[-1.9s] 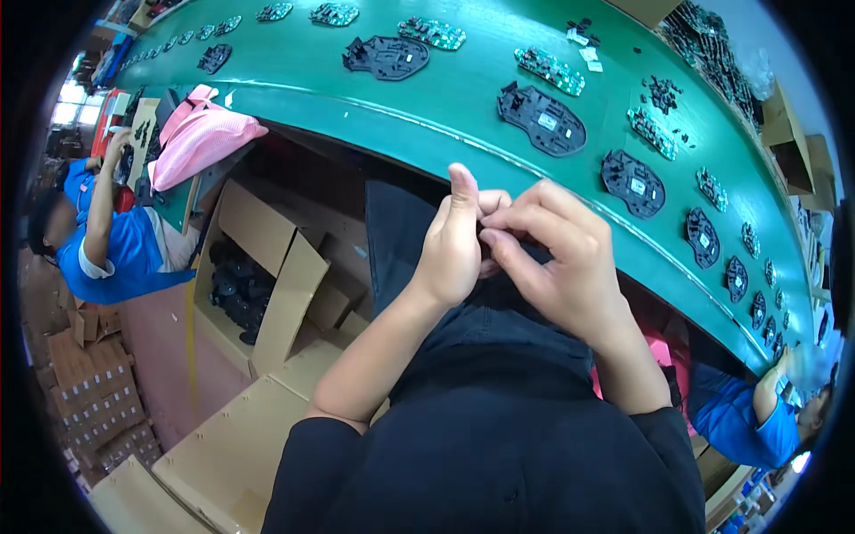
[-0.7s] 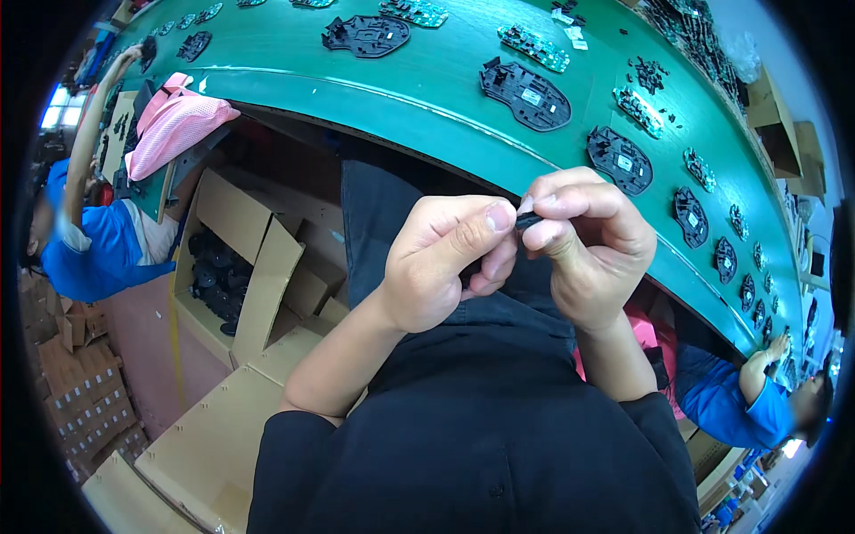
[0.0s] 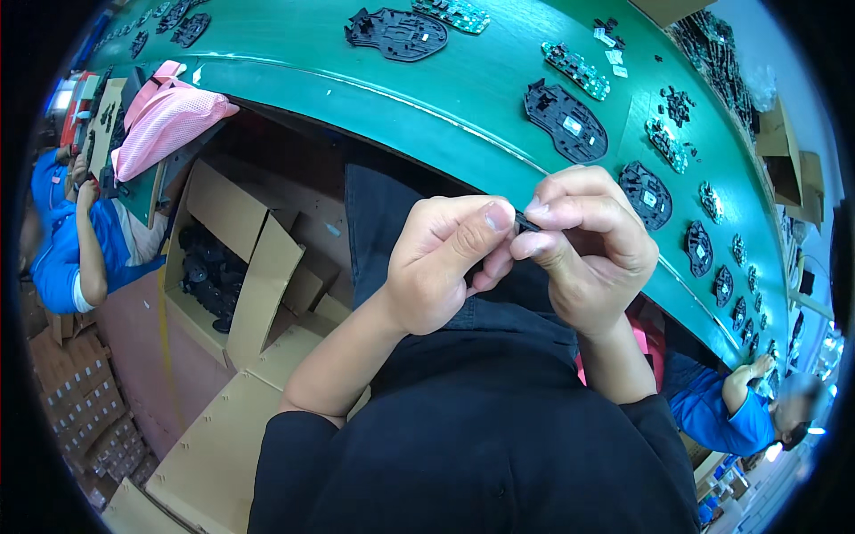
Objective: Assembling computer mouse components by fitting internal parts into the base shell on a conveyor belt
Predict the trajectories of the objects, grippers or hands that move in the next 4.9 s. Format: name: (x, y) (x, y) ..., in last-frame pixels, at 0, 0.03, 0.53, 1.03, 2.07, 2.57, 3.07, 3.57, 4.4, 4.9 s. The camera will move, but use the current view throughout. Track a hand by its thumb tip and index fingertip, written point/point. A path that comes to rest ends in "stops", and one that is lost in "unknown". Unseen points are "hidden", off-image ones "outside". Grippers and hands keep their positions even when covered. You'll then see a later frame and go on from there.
black mouse base shell: (397, 33) (397, 33) (397, 33) (397, 33) (397, 33) (427, 61) (453, 69) (466, 82) stops
handful of small black parts: (473, 274) (471, 271) (441, 227) hidden hidden hidden hidden (288, 74) (288, 65) (285, 65)
small black plastic switch: (525, 222) (523, 219) (472, 175) (477, 45) (423, 31) hidden hidden hidden hidden hidden
small black plastic switch: hidden hidden hidden hidden hidden hidden hidden (692, 161) (655, 171) (614, 184)
left hand: (494, 200)/(509, 261) (492, 200)/(506, 261) (455, 162)/(468, 224) (342, 32)/(364, 74) (311, 21)/(331, 54) (308, 24)/(325, 53) (289, 36)/(302, 61) (277, 34)/(292, 59) (279, 27)/(291, 54) unknown
right hand: (504, 240)/(525, 217) (501, 238)/(522, 214) (473, 192)/(468, 166) (483, 61)/(480, 53) (423, 36)/(435, 26) (439, 92)/(464, 57) (470, 91)/(488, 54) (700, 174)/(695, 160) (638, 184)/(664, 162) (590, 205)/(620, 164)

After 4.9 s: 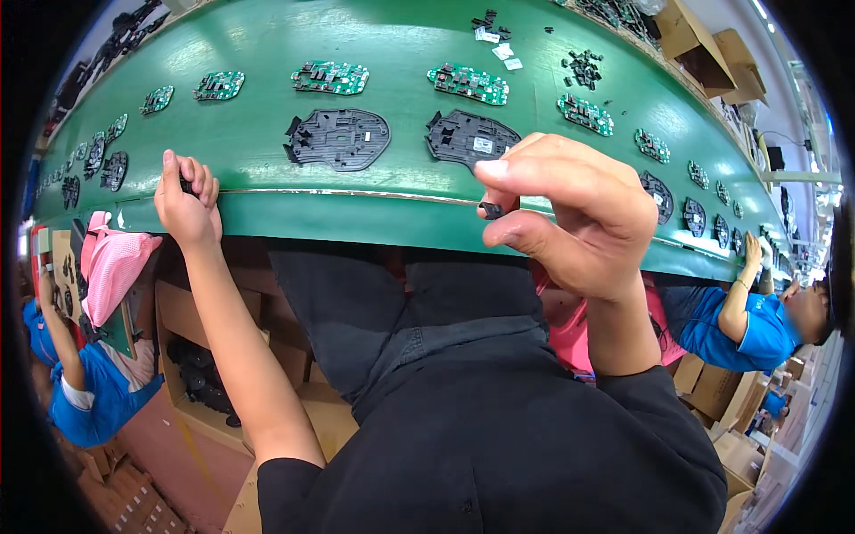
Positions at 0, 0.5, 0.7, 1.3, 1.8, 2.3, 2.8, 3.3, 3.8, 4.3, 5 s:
black mouse base shell: (114, 171) (114, 171) (114, 171) (114, 171) (119, 168) (204, 148) (210, 151) (206, 155) (212, 156) (230, 151) (259, 138)
small black plastic switch: (490, 210) (456, 228) (438, 238) (381, 209) (326, 234) (269, 167) (235, 123) (241, 122) hidden hidden hidden
right hand: (476, 240)/(484, 189) (441, 263)/(452, 215) (429, 256)/(435, 211) (393, 212)/(372, 203) (341, 232)/(322, 226) (320, 180)/(304, 168) (238, 119)/(245, 116) (245, 117)/(249, 112) (253, 125)/(258, 119) (253, 141)/(244, 126) (657, 138)/(652, 128)

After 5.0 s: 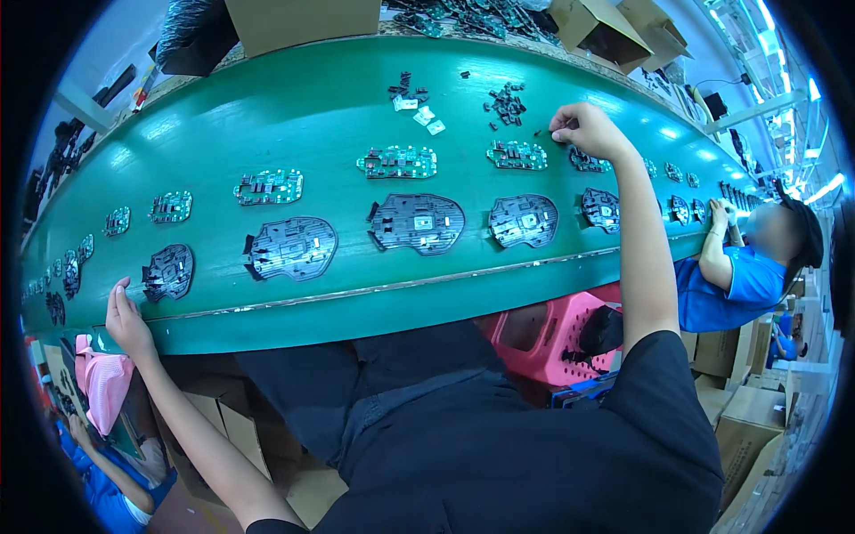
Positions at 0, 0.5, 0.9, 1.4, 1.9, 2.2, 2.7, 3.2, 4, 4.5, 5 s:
clear plastic lens: (436, 127) (436, 127) (436, 127) (436, 127) (436, 127) (444, 122) (456, 128) (284, 250) (274, 263) stops
clear plastic lens: (423, 116) (423, 116) (423, 116) (423, 116) (423, 116) (423, 116) (423, 116) (423, 116) (423, 116) (451, 117) (453, 123)
right hand: (561, 138)/(554, 129) (537, 122)/(531, 114) (543, 121)/(536, 115) (552, 103)/(549, 97) (472, 118)/(466, 112) (457, 127)/(452, 120) (474, 127)/(471, 124) (325, 242)/(321, 237) (334, 244)/(321, 234) (460, 124)/(454, 116) (460, 130)/(458, 125)

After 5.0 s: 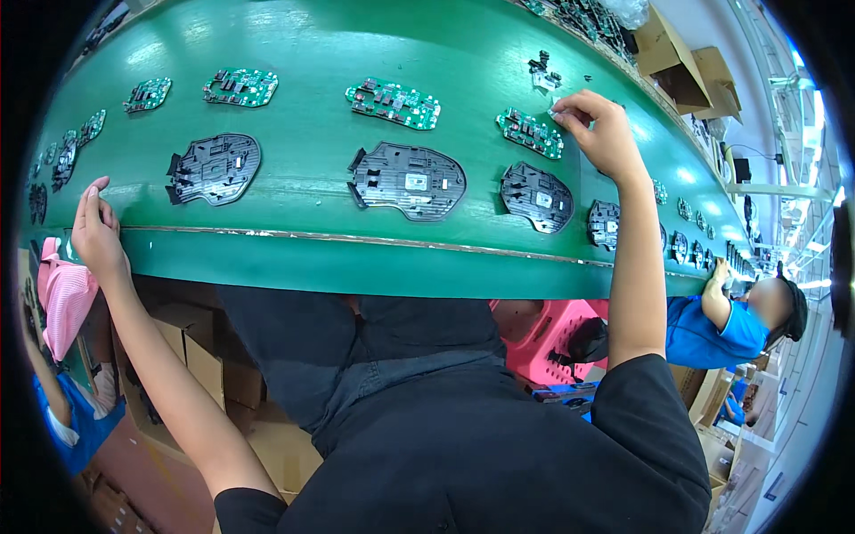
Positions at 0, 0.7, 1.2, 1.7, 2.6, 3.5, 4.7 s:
handful of small black parts: hidden hidden hidden hidden (297, 318) (361, 332) hidden
clear plastic lens: (556, 109) (407, 116) (247, 160) (256, 164) (259, 172) stops
left hand: (94, 192)/(105, 176) (104, 181)/(119, 164) (106, 180)/(124, 164) (106, 179)/(123, 163) (228, 271)/(323, 237) (304, 299)/(389, 258) (290, 347)/(345, 367)
right hand: (563, 119)/(561, 113) (543, 122)/(534, 109) (266, 154)/(253, 149) (285, 182)/(272, 159) (322, 335)/(296, 318) (376, 337)/(371, 329) (343, 339)/(344, 334)

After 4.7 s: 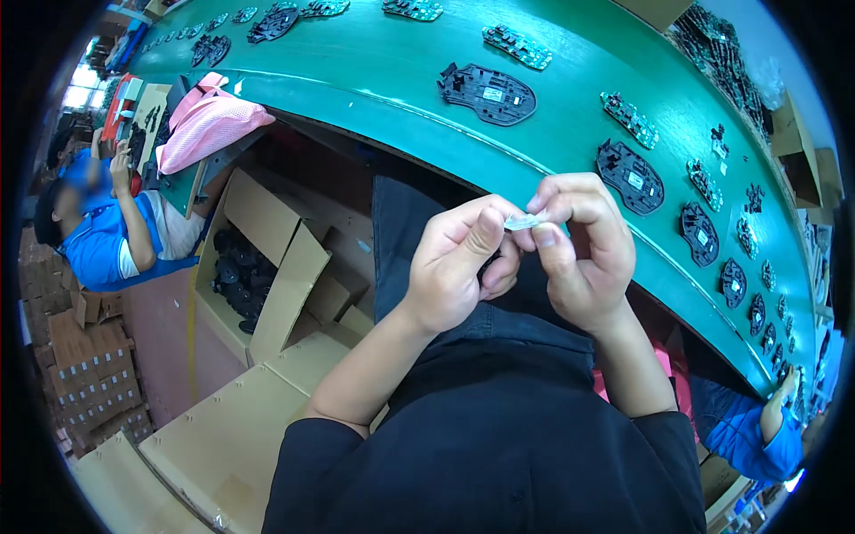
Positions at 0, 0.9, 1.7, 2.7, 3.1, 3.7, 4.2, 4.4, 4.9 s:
black mouse base shell: (274, 24) (274, 24) (279, 35) (379, 56) (384, 58) (452, 64) stops
clear plastic lens: (524, 222) (469, 201) (482, 400) (382, 54) (388, 56) (455, 63) stops
pile of small black switches: (753, 198) (753, 198) (753, 198) (753, 198) (753, 198) (753, 198) (761, 221) (759, 211) (732, 154)
small heap of black parts and lenses: (719, 142) (719, 142) (719, 142) (719, 142) (719, 142) (719, 142) (719, 142) (719, 142) (737, 169)
left hand: (492, 206)/(522, 249) (444, 187)/(450, 194) (246, 52)/(243, 63) (349, 63)/(347, 74) (350, 62)/(348, 78) (346, 76)/(348, 97) (419, 203)/(421, 222) (412, 208)/(415, 226) (408, 204)/(410, 221)
right hand: (532, 225)/(539, 217) (485, 209)/(469, 194) (495, 394)/(483, 398) (400, 52)/(397, 50) (408, 55)/(405, 54) (696, 114)/(686, 95) (754, 227)/(770, 211) (751, 217)/(764, 196) (721, 172)/(729, 138)

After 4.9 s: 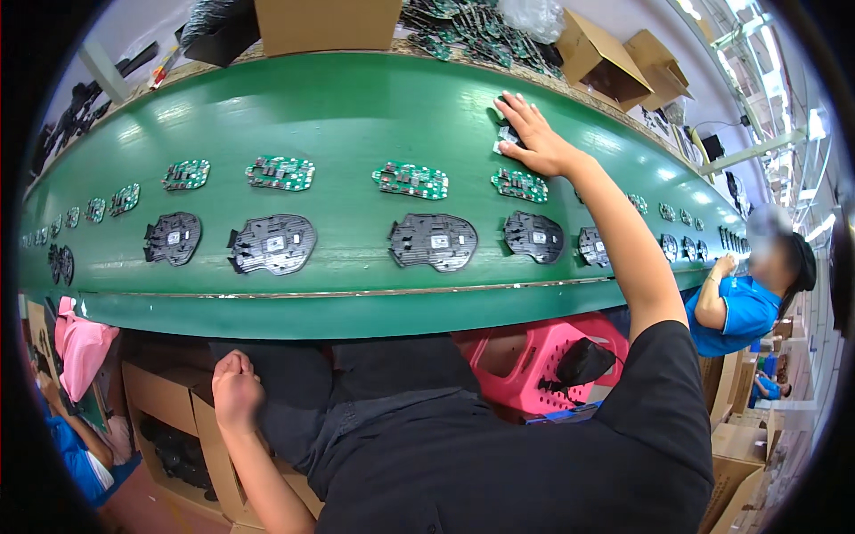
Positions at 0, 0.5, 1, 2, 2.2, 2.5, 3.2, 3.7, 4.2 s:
small black plastic switch: hidden hidden hidden hidden (606, 169) (529, 153) (329, 357) (303, 371) (285, 362)
pile of small black switches: (505, 117) hidden hidden (391, 124) stops
small heap of black parts and lenses: (506, 133) hidden hidden (179, 140) (179, 140) (179, 140) hidden hidden hidden
left hand: (232, 355)/(241, 368) (272, 390)/(275, 401) (215, 468)/(197, 462) (361, 421)/(363, 439) (305, 358)/(313, 372) (283, 334)/(287, 335) (320, 384)/(324, 375) (295, 381)/(297, 378) (280, 365)/(292, 362)
right hand: (502, 142)/(497, 102) (306, 121)/(294, 89) (149, 143)/(153, 113) (606, 168)/(600, 158) (606, 170)/(604, 164) (541, 171)/(532, 159) (333, 362)/(318, 346) (314, 383)/(296, 371) (293, 372)/(277, 365)

